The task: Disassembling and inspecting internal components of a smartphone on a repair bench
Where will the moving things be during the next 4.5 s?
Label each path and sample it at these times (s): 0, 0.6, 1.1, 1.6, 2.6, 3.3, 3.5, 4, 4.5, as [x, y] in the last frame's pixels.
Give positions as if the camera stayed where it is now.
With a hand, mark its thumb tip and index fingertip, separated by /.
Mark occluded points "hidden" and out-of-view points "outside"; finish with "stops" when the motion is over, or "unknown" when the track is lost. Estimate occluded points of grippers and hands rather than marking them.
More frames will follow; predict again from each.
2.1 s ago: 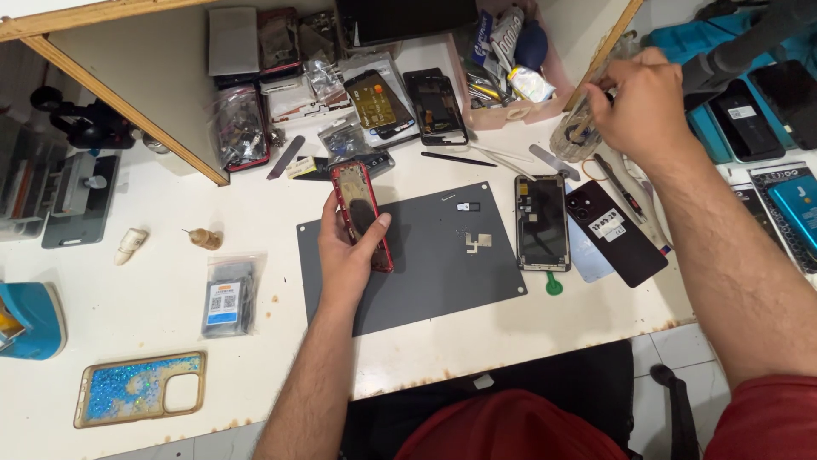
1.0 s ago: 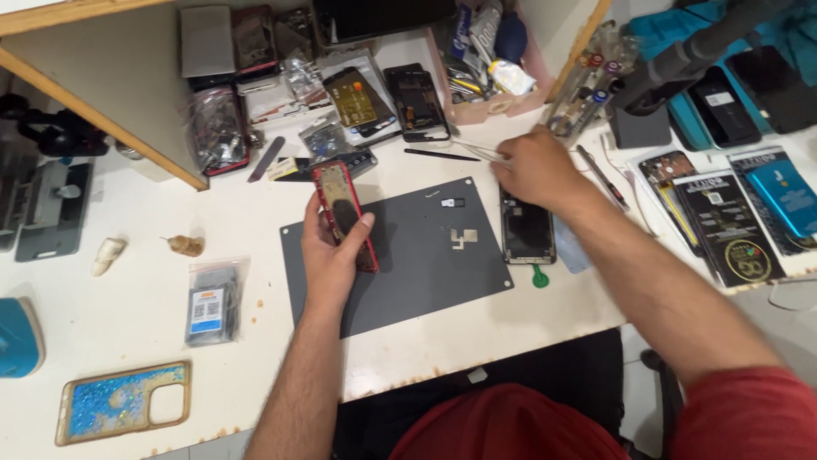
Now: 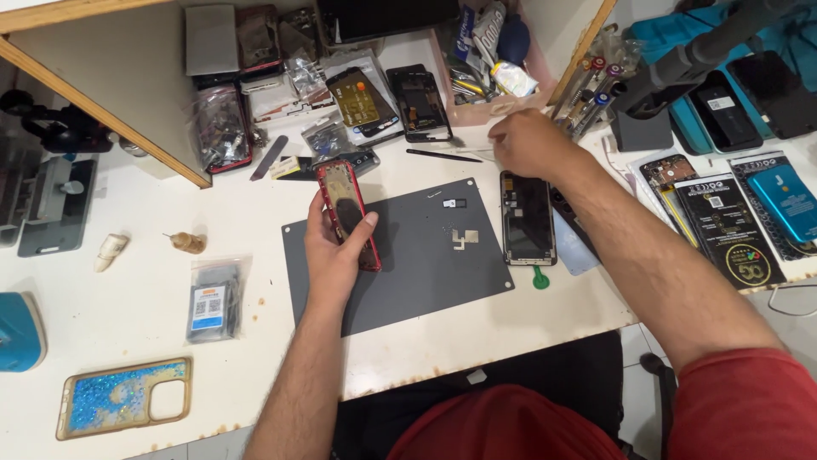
phone display assembly with yellow sticker: [527, 218] [527, 218] [527, 218] [528, 217] [529, 214] [645, 191] [652, 195] [713, 177] [685, 195]
thin silver metal tool: [477, 149] [395, 61] [310, 42] [310, 45] stops
left hand: [375, 217]/[327, 188] [372, 218]/[330, 187] [362, 212]/[332, 185] [360, 212]/[334, 187] [374, 222]/[333, 191] stops
right hand: [501, 145]/[493, 141] [409, 79]/[409, 72] [315, 56]/[321, 57] [289, 41]/[312, 56] [540, 231]/[563, 203] [680, 194]/[676, 175] [692, 197]/[688, 180] [749, 177]/[748, 164] [714, 200]/[713, 184]

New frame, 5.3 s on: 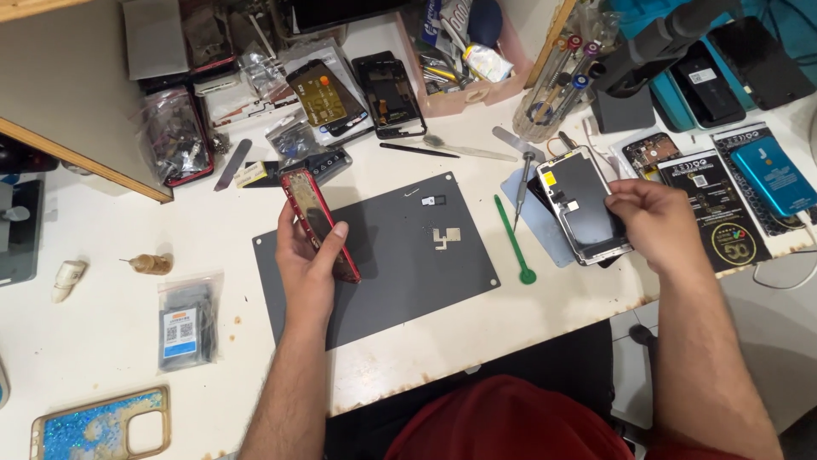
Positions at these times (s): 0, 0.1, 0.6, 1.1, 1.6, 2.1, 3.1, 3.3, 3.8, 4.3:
red phone housing: [320, 224] [321, 224] [317, 224] [313, 220] [313, 221] [329, 228] [340, 239] [338, 240] [345, 219] [356, 220]
phone display assembly with yellow sticker: [585, 204] [584, 202] [575, 195] [494, 166] [485, 164] stops
black precision tweezers: [419, 149] [419, 149] [419, 149] [419, 149] [419, 149] [415, 148] [456, 201] [434, 236] [464, 215] [467, 223]
left hand: [341, 227]/[302, 193] [340, 226]/[301, 193] [338, 226]/[299, 193] [337, 221]/[292, 194] [338, 222]/[293, 193] [350, 234]/[309, 197] [300, 219]/[365, 202] [322, 220]/[357, 208] [321, 216]/[318, 189] [362, 238]/[326, 188]
right hand: [614, 201]/[607, 187] [614, 199]/[606, 186] [603, 190]/[598, 173] [520, 165]/[513, 145] [508, 164]/[509, 140] [438, 158]/[434, 151] [398, 209]/[395, 196] [382, 243]/[373, 226] [401, 218]/[402, 204] [401, 223]/[402, 211]

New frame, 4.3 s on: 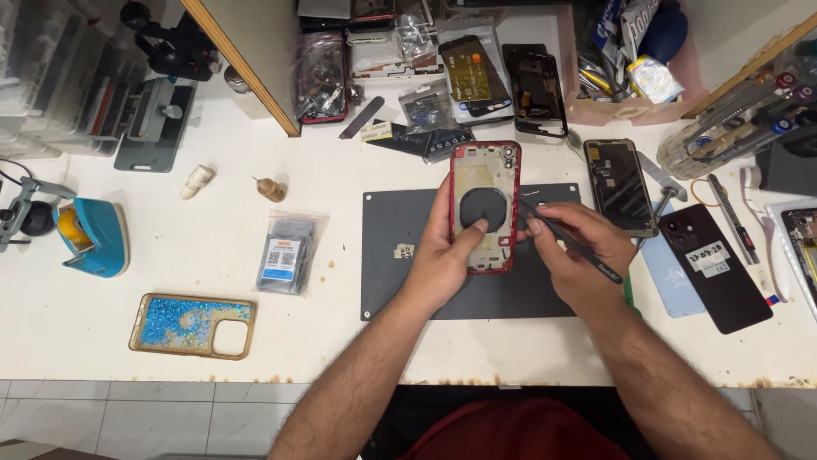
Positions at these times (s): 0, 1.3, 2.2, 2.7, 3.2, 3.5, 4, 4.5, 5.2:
red phone housing: [484, 207] [487, 235] [489, 238] [493, 242] [475, 229] [484, 246] [485, 253] stops
black precision tweezers: [569, 241] [552, 256] [560, 259] [575, 252] [576, 234] [565, 233] [529, 252] [523, 262] [516, 259]
left hand: [486, 226]/[462, 167] [449, 200]/[496, 200] [458, 196]/[502, 206] [472, 202]/[512, 209] [461, 190]/[481, 204] [467, 217]/[476, 224] [465, 240]/[452, 232] [454, 223]/[461, 200] [454, 234]/[461, 202]
right hand: [533, 224]/[539, 212] [513, 240]/[518, 233] [518, 241]/[517, 236] [522, 240]/[520, 236] [541, 218]/[545, 212] [540, 222]/[542, 209] [511, 248]/[509, 240] [505, 254]/[503, 247] [500, 252]/[495, 246]

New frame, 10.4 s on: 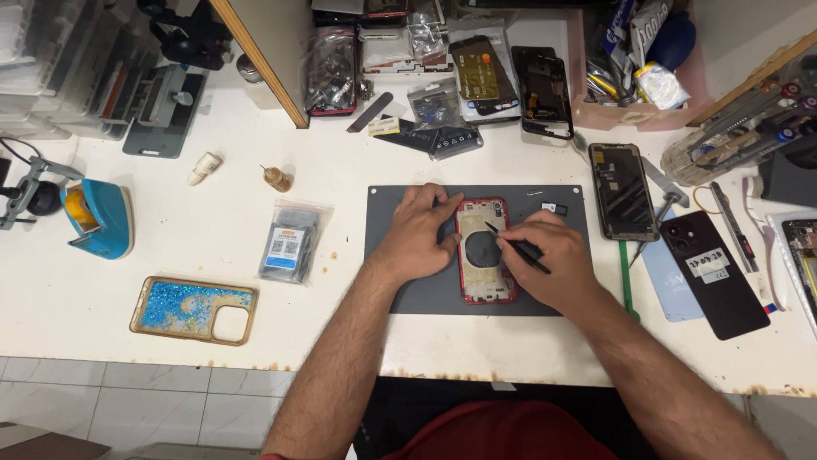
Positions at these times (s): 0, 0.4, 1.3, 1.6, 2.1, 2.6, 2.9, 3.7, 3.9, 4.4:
black precision tweezers: [517, 248] [534, 248] [538, 251] [484, 215] [466, 201] [421, 198] [420, 219] [425, 231] stops
flat metal pry blade: [665, 184] [665, 184] [665, 184] [665, 184] [674, 188] [684, 209] [575, 210] [549, 201] stops
left hand: [457, 239]/[461, 199] [458, 238]/[460, 199] [478, 218]/[487, 223] [446, 194]/[459, 200] [438, 190]/[451, 197] [412, 194]/[418, 174] [418, 209]/[427, 197] [410, 248]/[412, 236] [411, 243]/[415, 236] [405, 249]/[413, 240]
right hand: [502, 242]/[500, 236] [503, 243]/[502, 236] [523, 243]/[517, 228] [696, 204]/[689, 186] [680, 204]/[686, 191] [663, 212]/[670, 200] [570, 218]/[572, 205] [548, 204]/[553, 196] stops

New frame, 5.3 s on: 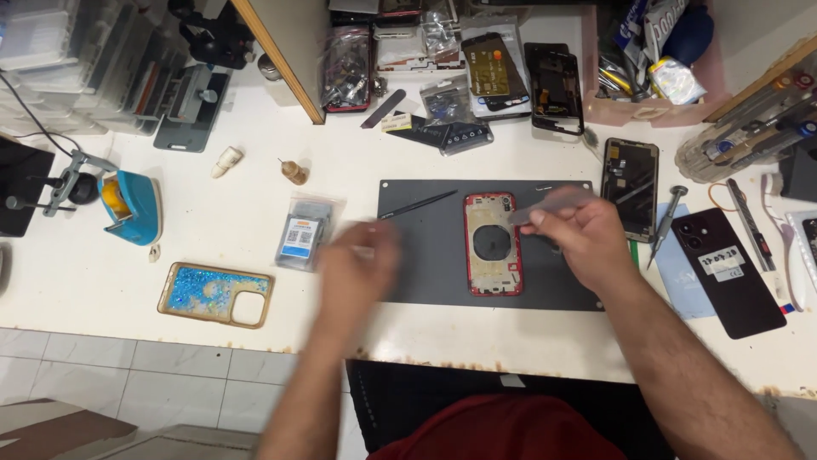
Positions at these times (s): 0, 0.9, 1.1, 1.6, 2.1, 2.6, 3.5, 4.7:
flat metal pry blade: [549, 206] [576, 196] [549, 199] [503, 237] stops
left hand: [376, 243]/[372, 224] [463, 228]/[467, 229] [477, 240]/[467, 197] [477, 246]/[466, 193] [462, 214]/[468, 194] stops
right hand: [533, 217]/[538, 210] [551, 207]/[556, 200] [534, 206]/[532, 196] [513, 239]/[502, 229] [508, 238]/[495, 225] [513, 237]/[498, 223] [518, 234]/[496, 223] [506, 228]/[491, 221]

